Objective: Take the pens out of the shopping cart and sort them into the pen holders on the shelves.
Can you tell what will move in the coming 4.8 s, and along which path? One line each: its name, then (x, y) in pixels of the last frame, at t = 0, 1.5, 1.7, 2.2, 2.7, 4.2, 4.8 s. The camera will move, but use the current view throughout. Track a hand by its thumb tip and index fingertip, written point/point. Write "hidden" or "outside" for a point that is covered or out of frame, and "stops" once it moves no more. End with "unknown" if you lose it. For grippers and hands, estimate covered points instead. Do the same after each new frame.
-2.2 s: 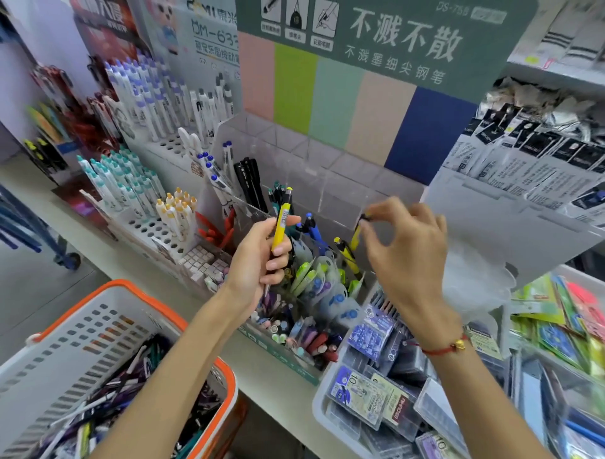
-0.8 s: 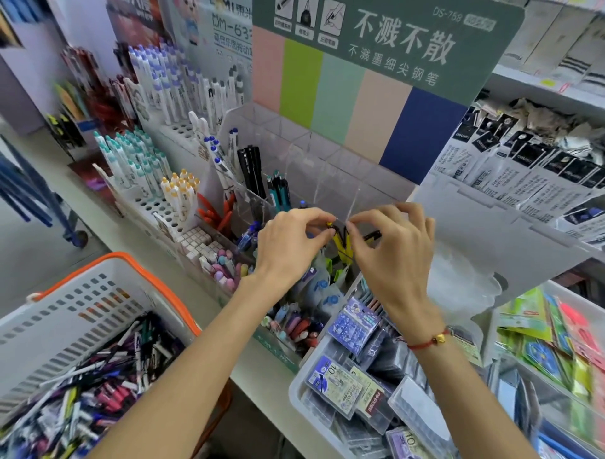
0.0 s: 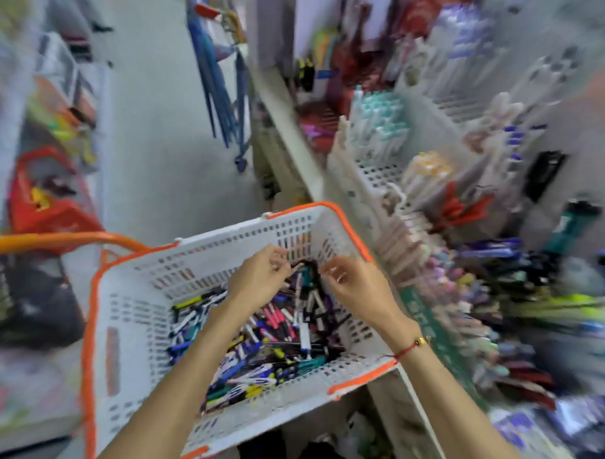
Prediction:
bunch of mixed-colour pens: hidden hidden hidden (247, 317) (243, 296) (229, 297) (245, 315)
bunch of pink and black pens: hidden (277, 320) (282, 311) (279, 308) (283, 293) (242, 324) (280, 297)
translucent blue pen: hidden hidden hidden (253, 315) (248, 301) (230, 287) (251, 316)
yellow and black pen: hidden (278, 342) (268, 318) (246, 303) (237, 298) hidden (244, 308)
left hand: (286, 263)/(287, 254) (228, 308)/(232, 313) (254, 298)/(265, 305) (259, 302)/(267, 314) (252, 298)/(263, 295) (235, 289)/(250, 296) (252, 299)/(269, 311)
right hand: (324, 273)/(318, 271) (257, 320)/(268, 316) (258, 287)/(263, 302) (252, 284)/(261, 298) (254, 290)/(259, 297) (245, 325)/(227, 315) (247, 290)/(259, 302)

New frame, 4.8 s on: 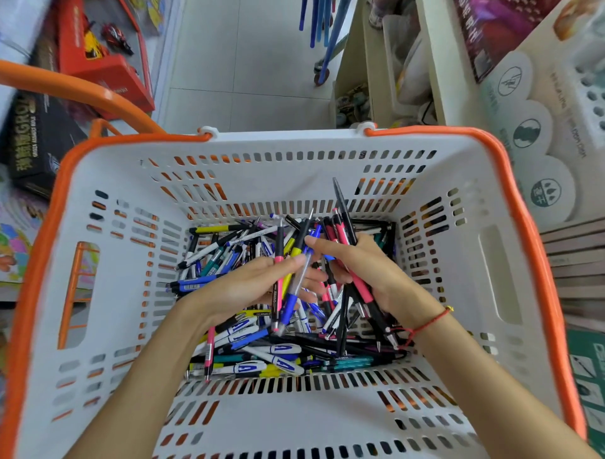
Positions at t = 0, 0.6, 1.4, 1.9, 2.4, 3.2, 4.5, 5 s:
bunch of mixed-colour pens: (291, 273) (279, 269) (259, 264) (276, 301) (276, 311) (267, 253) (265, 283) (240, 267)
bunch of pink and black pens: (353, 265) (364, 268) (314, 255) (348, 224) (351, 297) (327, 296) (359, 255) (340, 258)
translucent blue pen: (299, 277) (310, 269) hidden hidden hidden hidden hidden hidden
yellow and black pen: (292, 262) (282, 269) (264, 264) (286, 296) (292, 305) (273, 256) hidden hidden
left hand: (308, 253)/(327, 278) (300, 265)/(318, 267) (282, 244)/(298, 249) (304, 302)/(307, 317) (307, 318)/(298, 320) (267, 225)/(276, 225) (307, 271)/(290, 276) (279, 266)/(276, 274)
right hand: (305, 237)/(318, 261) (315, 229)/(318, 256) (291, 255)/(296, 247) (310, 240)/(306, 236) (300, 302)/(317, 313) (291, 261)/(285, 276) (379, 204)/(370, 218) (316, 275)/(335, 293)

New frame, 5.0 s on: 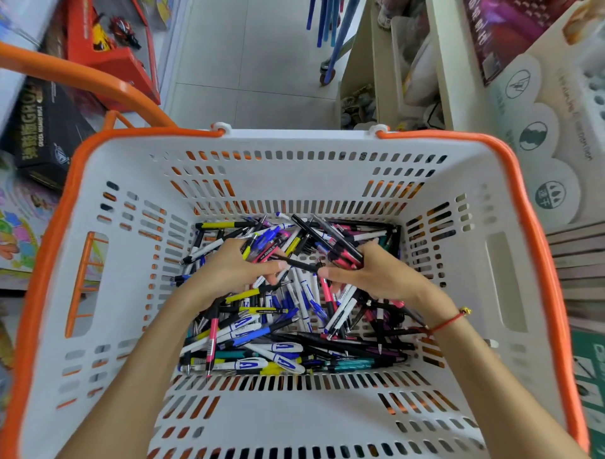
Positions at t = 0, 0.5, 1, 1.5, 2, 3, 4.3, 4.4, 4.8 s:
bunch of mixed-colour pens: (246, 260) (249, 255) (292, 285) (303, 286) (308, 268) (266, 251) (546, 218) outside outside
bunch of pink and black pens: (345, 254) (335, 288) (339, 270) (337, 273) (339, 249) hidden hidden hidden hidden
black pen: hidden hidden hidden hidden hidden hidden (589, 225) outside outside
yellow and black pen: hidden hidden hidden hidden hidden (252, 265) (483, 225) (534, 232) outside
left hand: (285, 260)/(281, 268) (271, 218)/(276, 238) (341, 286)/(312, 288) (327, 274)/(322, 296) (328, 258)/(330, 270) (292, 237)/(292, 234) (601, 251)/(595, 273) outside outside
right hand: (321, 271)/(339, 288) (312, 247)/(295, 266) (336, 229)/(333, 258) (338, 227)/(319, 256) (353, 219)/(314, 226) (345, 293)/(326, 303) outside/(599, 170) outside outside

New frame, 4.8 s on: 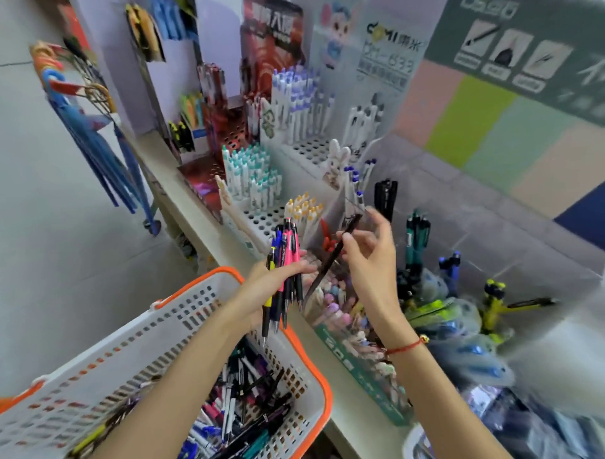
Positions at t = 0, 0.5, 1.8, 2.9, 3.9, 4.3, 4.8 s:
bunch of mixed-colour pens: (282, 273) (311, 260) (344, 248) (357, 184) (362, 187) (358, 178) (355, 180)
black pen: (333, 256) (460, 188) (393, 200) hidden hidden hidden hidden
pink and black pen: hidden hidden (429, 212) (426, 103) stops
pink and black pen: hidden hidden hidden (384, 147) (421, 119) stops
black pen: hidden hidden hidden hidden (383, 174) (454, 121) (429, 125)
yellow and black pen: (268, 293) (300, 280) (332, 266) (347, 194) (348, 197) (349, 192) (344, 189)
left hand: (310, 263)/(314, 258) (338, 245)/(341, 235) (379, 232)/(376, 227) (386, 165)/(390, 170) (385, 165)/(392, 168) (383, 146)/(391, 148) (379, 149)/(382, 158)
right hand: (347, 232)/(362, 208) (487, 177)/(522, 157) (432, 190)/(442, 178) (381, 142)/(383, 131) (388, 141)/(382, 147) (497, 100)/(485, 95) (445, 105)/(453, 94)

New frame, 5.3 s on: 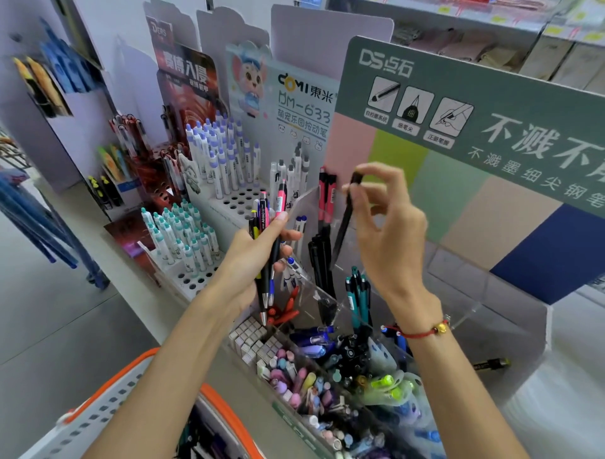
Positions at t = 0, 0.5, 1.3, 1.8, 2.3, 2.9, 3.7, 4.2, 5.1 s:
bunch of mixed-colour pens: (268, 248) (266, 260) (276, 267) (282, 266) (274, 266) hidden hidden hidden hidden
black pen: (344, 220) (323, 259) (331, 266) (331, 266) (331, 266) (331, 266) (331, 266) (331, 266) hidden
pink and black pen: (281, 203) (284, 213) (334, 198) stops
pink and black pen: hidden hidden (285, 236) (292, 250) (339, 195) stops
translucent blue pen: hidden (270, 254) (283, 262) (287, 254) (281, 249) (294, 263) (385, 198) (356, 225) (358, 226)
yellow and black pen: (257, 260) (255, 273) (268, 272) (274, 269) (267, 275) (276, 284) (287, 284) (286, 285) (405, 355)
left hand: (287, 211)/(297, 227) (288, 221)/(298, 226) (312, 233)/(308, 242) (296, 231)/(301, 241) (290, 223)/(304, 218) (298, 244)/(320, 252) (284, 235)/(295, 250) (286, 245)/(301, 249) (405, 322)/(401, 300)
right hand: (354, 184)/(363, 165) (322, 246)/(311, 243) (337, 170)/(350, 153) (296, 204)/(306, 211) (339, 164)/(356, 143) (313, 209)/(307, 217) (404, 184)/(411, 169) (363, 192)/(358, 180) (397, 332)/(394, 318)

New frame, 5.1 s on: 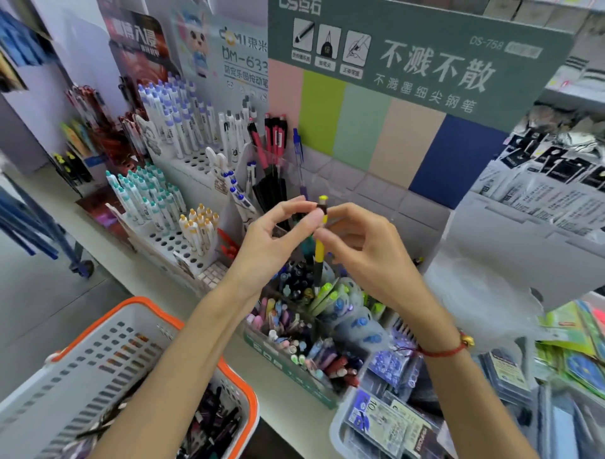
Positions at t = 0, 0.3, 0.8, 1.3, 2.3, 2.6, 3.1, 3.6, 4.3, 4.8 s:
yellow and black pen: (320, 241) (418, 231) (386, 285) (386, 283) hidden hidden hidden hidden hidden hidden
bunch of white, blue and yellow pens: hidden hidden hidden hidden outside outside outside (144, 457) (95, 447) (85, 458)
left hand: (316, 213)/(320, 204) (313, 271)/(323, 241) (316, 286)/(318, 250) (204, 311)/(206, 289) outside outside outside outside outside outside
right hand: (315, 227)/(315, 219) (420, 222)/(439, 178) (383, 265)/(376, 248) (252, 278)/(248, 279) outside outside outside outside outside outside

